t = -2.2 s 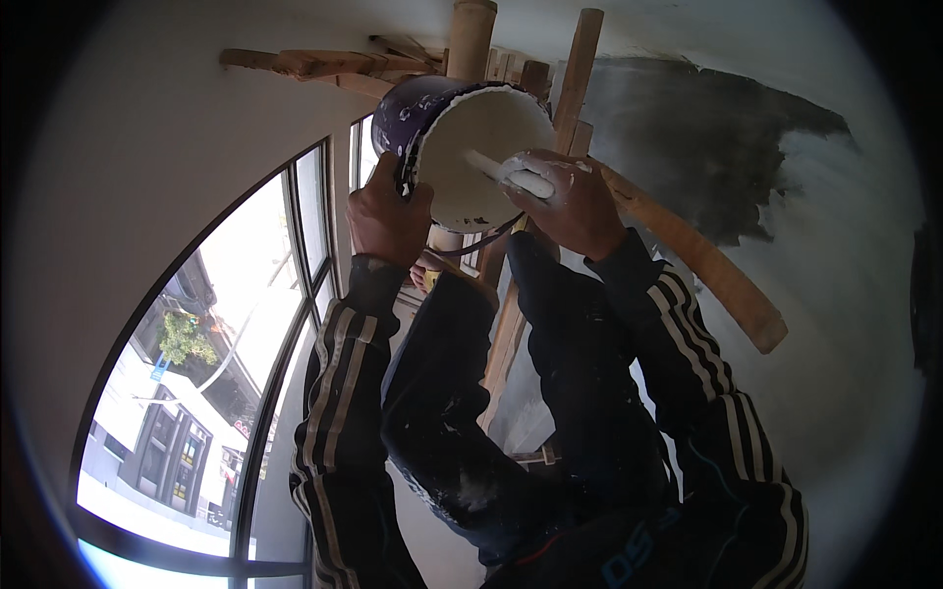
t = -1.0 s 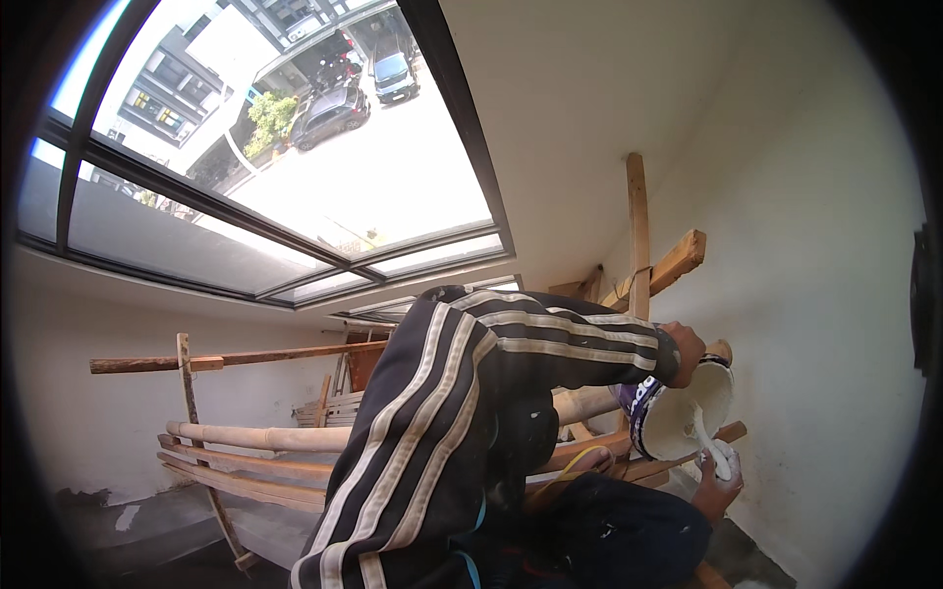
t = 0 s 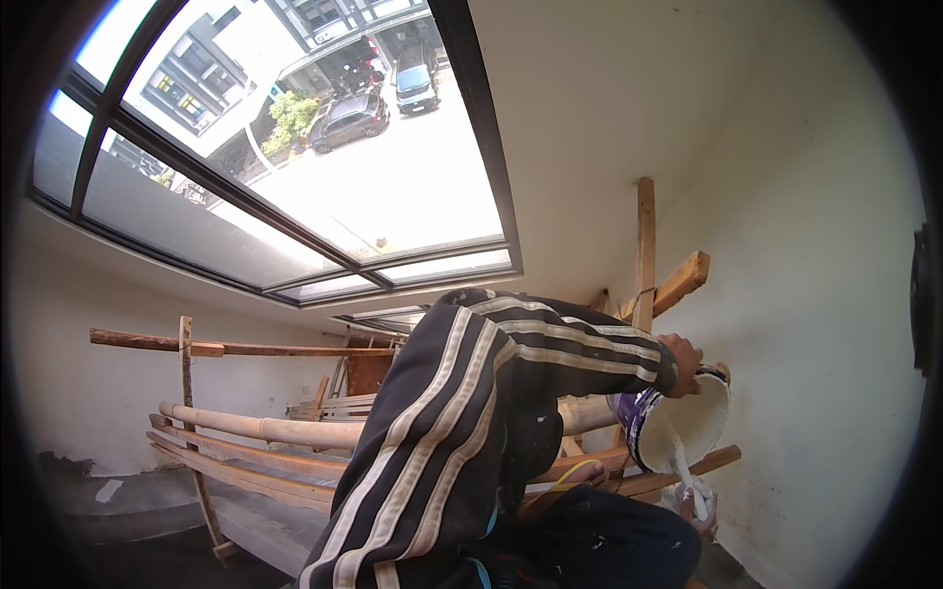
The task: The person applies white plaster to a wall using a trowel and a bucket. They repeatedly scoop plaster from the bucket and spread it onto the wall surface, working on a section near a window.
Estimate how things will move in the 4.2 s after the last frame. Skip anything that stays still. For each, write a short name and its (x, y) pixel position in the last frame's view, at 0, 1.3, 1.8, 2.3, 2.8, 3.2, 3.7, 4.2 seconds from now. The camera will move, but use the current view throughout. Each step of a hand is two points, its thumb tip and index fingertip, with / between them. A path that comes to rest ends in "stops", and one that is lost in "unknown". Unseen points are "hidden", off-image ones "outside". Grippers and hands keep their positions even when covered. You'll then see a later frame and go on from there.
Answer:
purple paint bucket: (675, 421) (669, 402) (732, 439) (760, 526) (738, 512) (751, 500) (728, 472) (685, 404)
white-coated paintbrush: (687, 474) (697, 464) (738, 518) (760, 584) (736, 566) outside (761, 575) (778, 586)
left hand: (697, 393)/(685, 366) (655, 372)/(664, 356) (712, 415)/(724, 398) (751, 492)/(759, 474) (728, 481)/(742, 466) (737, 474)/(742, 460) (714, 453)/(721, 434) (665, 381)/(675, 359)
right hand: (688, 492)/(691, 486) (696, 478)/(697, 474) (696, 534)/(731, 530) outside outside outside outside outside

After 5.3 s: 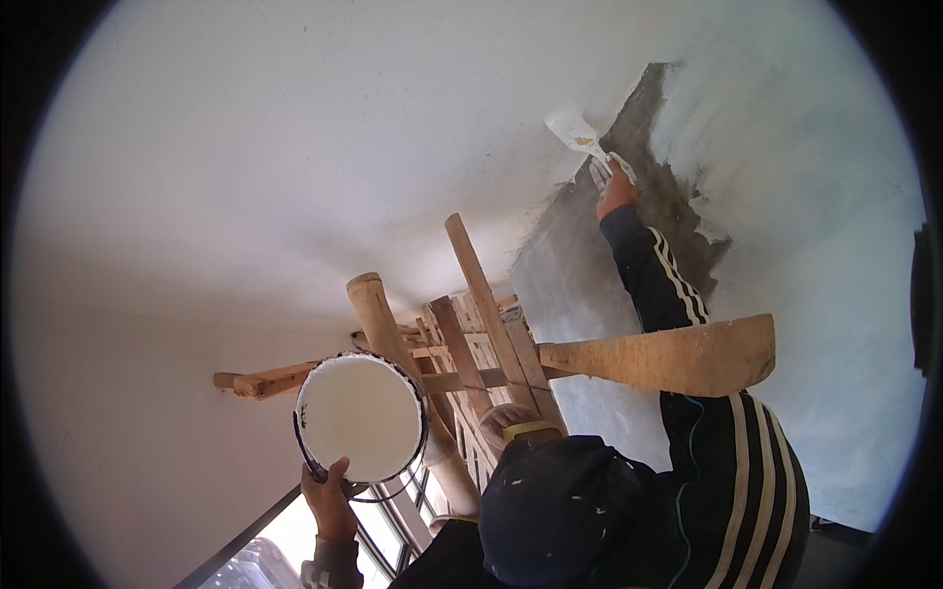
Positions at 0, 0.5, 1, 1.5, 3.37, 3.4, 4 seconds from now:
white-coated paintbrush: (586, 143) (624, 109) (642, 88) (573, 171) (651, 81) (648, 73) (577, 132)
right hand: (608, 164)/(607, 160) (668, 125)/(656, 120) (670, 125)/(666, 117) (607, 178)/(600, 176) (668, 109)/(660, 98) (661, 112)/(657, 101) (601, 161)/(600, 151)

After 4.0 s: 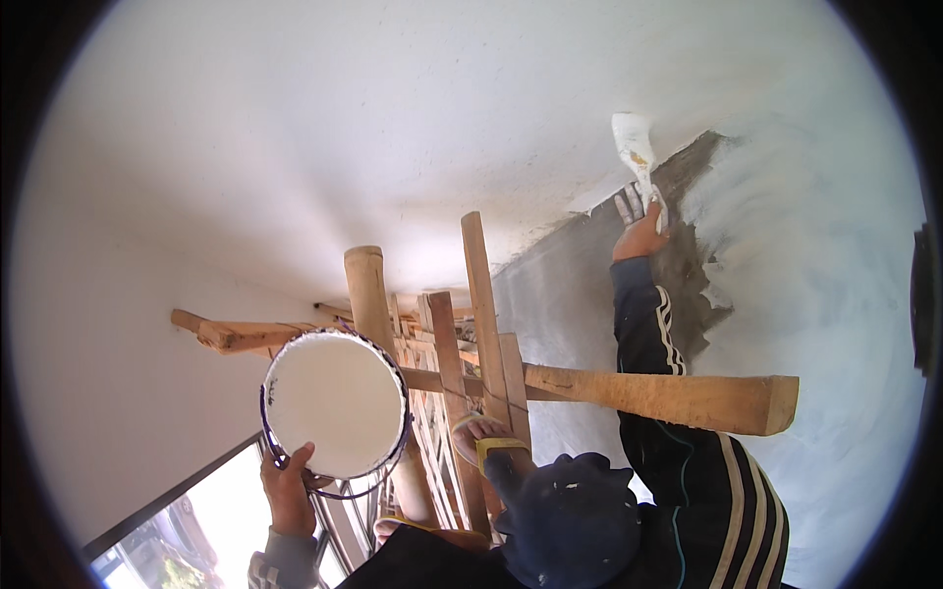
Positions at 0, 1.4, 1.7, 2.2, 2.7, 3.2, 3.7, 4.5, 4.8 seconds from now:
white-coated paintbrush: (638, 162) (660, 142) (622, 164) (576, 221) (670, 162) (701, 119) (728, 123) (755, 145) (678, 162)
right hand: (653, 197)/(652, 188) (640, 206)/(650, 174) (609, 228)/(615, 197) (590, 250)/(583, 229) (678, 200)/(680, 182) (686, 166)/(695, 147) (739, 166)/(746, 152) (751, 170)/(758, 160) (662, 203)/(668, 182)

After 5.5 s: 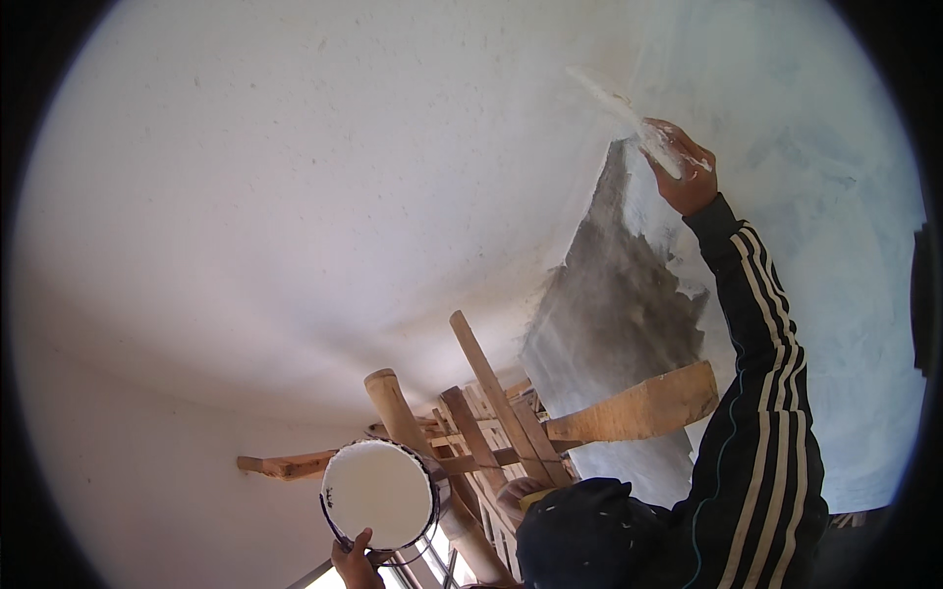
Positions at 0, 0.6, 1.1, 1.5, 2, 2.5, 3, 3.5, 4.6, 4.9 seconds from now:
purple paint bucket: (379, 495) (380, 495) (379, 498) (387, 496) (392, 490) (406, 481) (402, 475) (399, 476) (386, 486) (392, 478)
white-coated paintbrush: (629, 118) (560, 197) (453, 254) (367, 468) (395, 478) (435, 467) (387, 500) (349, 504) (355, 494) (360, 484)
left hand: (366, 531)/(358, 532) (369, 536)/(356, 527) (365, 530)/(353, 528) (374, 525)/(361, 526) (388, 510)/(364, 502) (409, 488)/(379, 483) (393, 491)/(365, 484) (390, 494)/(366, 490) (379, 500)/(364, 502) (383, 507)/(370, 510)
right hand: (648, 156)/(643, 132) (584, 235)/(579, 220) (510, 211)/(496, 198) (381, 452)/(360, 436) (417, 467)/(408, 475) (452, 463)/(442, 471) (406, 492)/(389, 490) (362, 496)/(343, 490) (362, 491)/(351, 486) (368, 481)/(360, 476)

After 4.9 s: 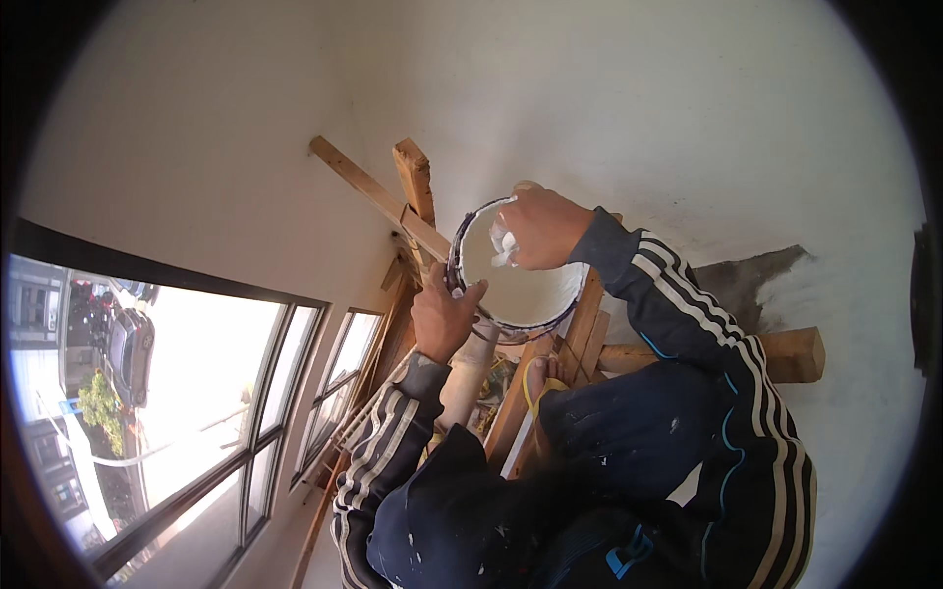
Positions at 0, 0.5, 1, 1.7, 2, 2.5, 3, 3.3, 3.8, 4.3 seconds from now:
white-coated paintbrush: (504, 246) (510, 252) (506, 259) (513, 253) (507, 258) (539, 247) (559, 248) (577, 267) (583, 287) (573, 284)
left hand: (481, 285)/(452, 278) (487, 294)/(457, 291) (494, 296)/(464, 284) (488, 292)/(460, 282) (482, 292)/(456, 280) (492, 296)/(463, 279) (497, 298)/(468, 279) (494, 303)/(464, 282) (499, 297)/(474, 293) (501, 297)/(475, 292)
right hand: (518, 250)/(511, 241) (521, 287)/(520, 274) (511, 286)/(511, 281) (525, 282)/(510, 265) (518, 285)/(510, 272) (533, 253)/(540, 239) (581, 235)/(578, 238) (615, 257)/(610, 257) (630, 308)/(626, 295) (639, 304)/(623, 296)

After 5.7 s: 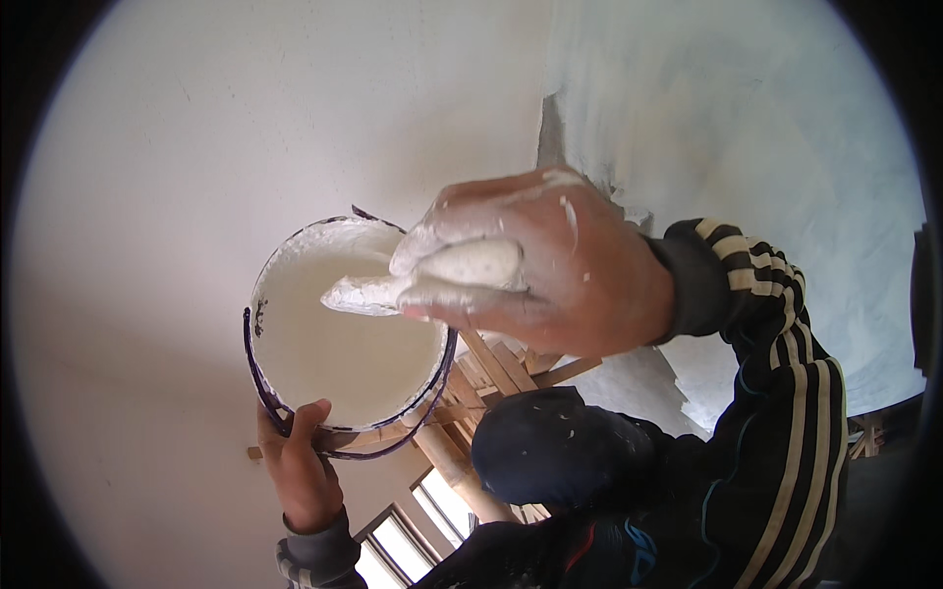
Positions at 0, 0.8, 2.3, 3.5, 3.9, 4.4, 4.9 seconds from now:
purple paint bucket: (351, 327) (451, 255) (353, 433) (363, 483) (367, 478) (377, 469) (379, 469)
white-coated paintbrush: (405, 287) (512, 209) (543, 127) (549, 199) (550, 80) (563, 88) (571, 63)
left hand: (314, 407)/(293, 378) (420, 299)/(409, 297) (320, 472)/(299, 463) (338, 521)/(312, 512) (344, 513)/(319, 508) (353, 506)/(339, 498) (357, 509)/(344, 500)
right hand: (423, 312)/(420, 260) (545, 165)/(542, 165) (536, 133)/(535, 109) (550, 204)/(543, 195) (546, 89)/(551, 63) (545, 86)/(565, 68) (557, 41)/(589, 26)

